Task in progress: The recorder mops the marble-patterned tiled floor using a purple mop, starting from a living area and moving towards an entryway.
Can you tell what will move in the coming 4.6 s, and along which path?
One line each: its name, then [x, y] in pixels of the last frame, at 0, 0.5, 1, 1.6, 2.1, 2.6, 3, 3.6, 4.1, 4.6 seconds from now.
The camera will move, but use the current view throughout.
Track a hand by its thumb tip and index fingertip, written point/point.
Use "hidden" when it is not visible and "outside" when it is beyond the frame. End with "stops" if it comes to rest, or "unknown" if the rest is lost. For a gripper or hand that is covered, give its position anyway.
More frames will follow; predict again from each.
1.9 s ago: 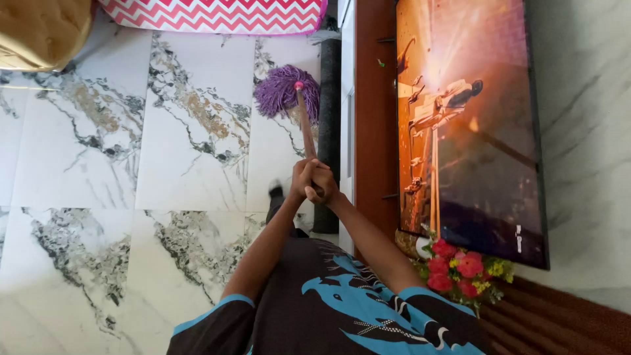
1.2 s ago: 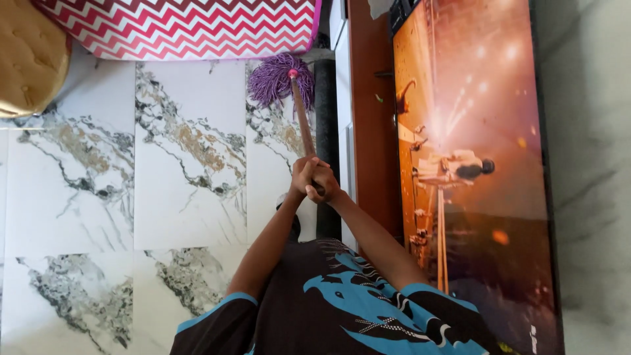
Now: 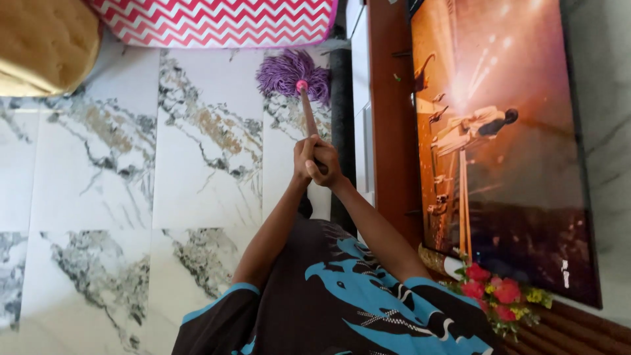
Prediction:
purple string mop with wooden handle: [302, 89] [289, 161] [237, 229] outside outside outside outside outside outside outside
left hand: [320, 148]/[320, 142] [299, 203]/[320, 204] [241, 262]/[268, 256] outside outside [190, 344]/[187, 333] [163, 339]/[164, 326] [59, 343]/[72, 329] outside outside
right hand: [306, 161]/[311, 161] [295, 225]/[306, 229] [236, 290]/[246, 285] outside outside outside outside/[179, 344] outside outside outside

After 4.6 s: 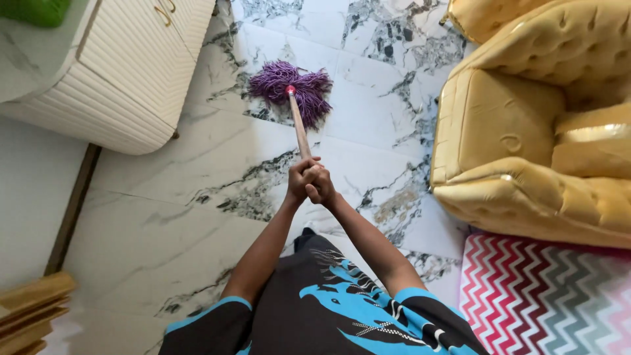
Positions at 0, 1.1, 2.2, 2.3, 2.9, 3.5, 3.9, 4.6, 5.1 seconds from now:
purple string mop with wooden handle: [292, 94] outside outside outside outside outside outside outside outside
left hand: [316, 165]/[319, 170] outside outside outside outside outside outside outside outside
right hand: [305, 185]/[307, 183] outside/[342, 9] outside outside outside outside outside outside outside

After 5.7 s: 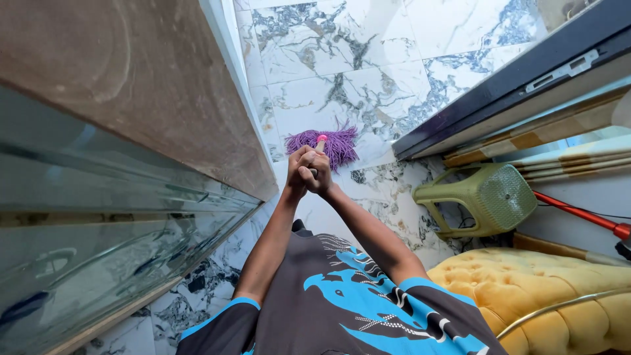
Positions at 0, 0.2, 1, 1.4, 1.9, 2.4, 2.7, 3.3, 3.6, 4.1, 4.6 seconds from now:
purple string mop with wooden handle: [321, 141] [318, 130] [326, 160] [338, 173] [351, 181] [352, 176] [352, 166] [329, 176] [322, 168] [314, 135] [300, 85]
left hand: [312, 152]/[318, 157] [314, 147]/[317, 154] [345, 197]/[348, 199] [360, 215]/[361, 210] [365, 213]/[368, 217] [365, 209]/[372, 214] [365, 209]/[371, 211] [347, 219]/[359, 222] [344, 213]/[349, 219] [339, 194]/[340, 197] [327, 144]/[328, 148]
right hand: [301, 168]/[304, 171] [302, 163]/[305, 166] [337, 216]/[340, 216] [351, 233]/[354, 234] [373, 236]/[369, 240] [371, 237]/[371, 242] [372, 232]/[371, 235] [351, 241]/[350, 241] [351, 239]/[349, 238] [339, 213]/[340, 213] [324, 153]/[323, 153]

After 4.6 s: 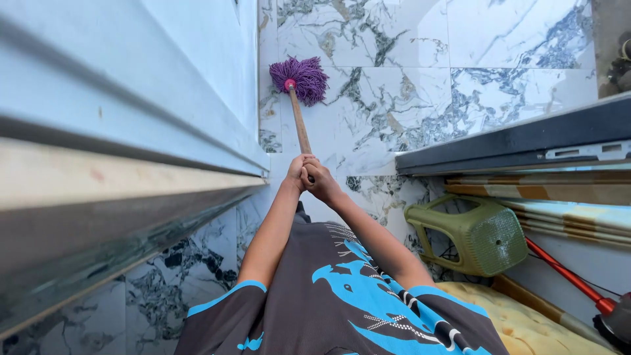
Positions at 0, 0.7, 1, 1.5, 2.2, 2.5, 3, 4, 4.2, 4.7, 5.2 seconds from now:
purple string mop with wooden handle: [291, 88] [293, 6] outside outside outside outside outside outside outside outside outside
left hand: [312, 154]/[313, 158] [311, 79]/[313, 82] [314, 55]/[318, 58] [316, 32]/[322, 33] outside outside outside outside outside outside outside
right hand: [302, 170]/[301, 168] [305, 79]/[305, 82] [312, 48]/[313, 54] [315, 18]/[315, 22] outside outside outside outside outside outside outside

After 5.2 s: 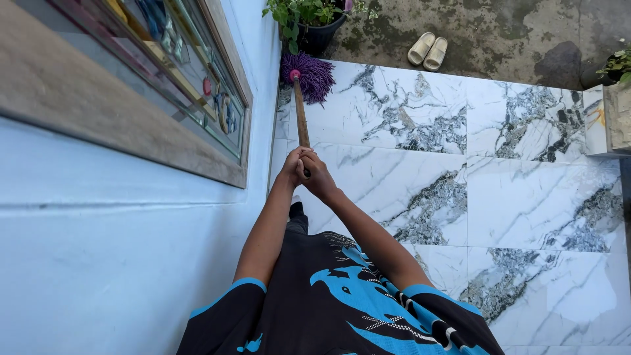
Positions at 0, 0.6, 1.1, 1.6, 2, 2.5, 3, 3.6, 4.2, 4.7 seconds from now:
purple string mop with wooden handle: [296, 79] [301, 90] [316, 180] [322, 311] outside outside outside outside outside outside
left hand: [308, 147]/[311, 149] [314, 160]/[320, 161] [325, 224]/[332, 231] [348, 354]/[357, 338] outside outside outside outside outside outside
right hand: [297, 162]/[297, 161] [305, 179]/[307, 180] [321, 265]/[327, 268] outside outside outside outside outside outside outside

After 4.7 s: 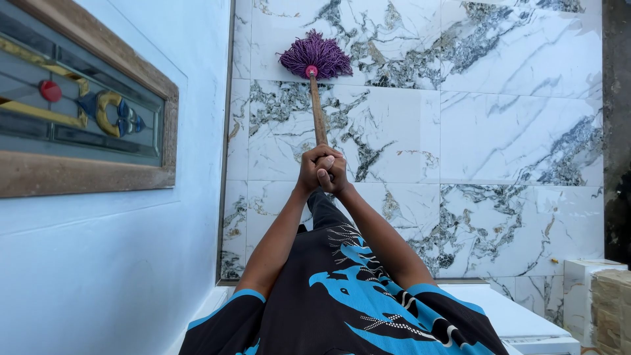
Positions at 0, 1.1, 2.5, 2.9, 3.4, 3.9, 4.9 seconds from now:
purple string mop with wooden handle: [312, 74] outside outside outside outside outside outside
left hand: [331, 158]/[337, 158] [350, 16]/[357, 21] outside outside outside outside outside
right hand: [319, 168]/[318, 170] [344, 33]/[345, 43] outside outside outside outside outside

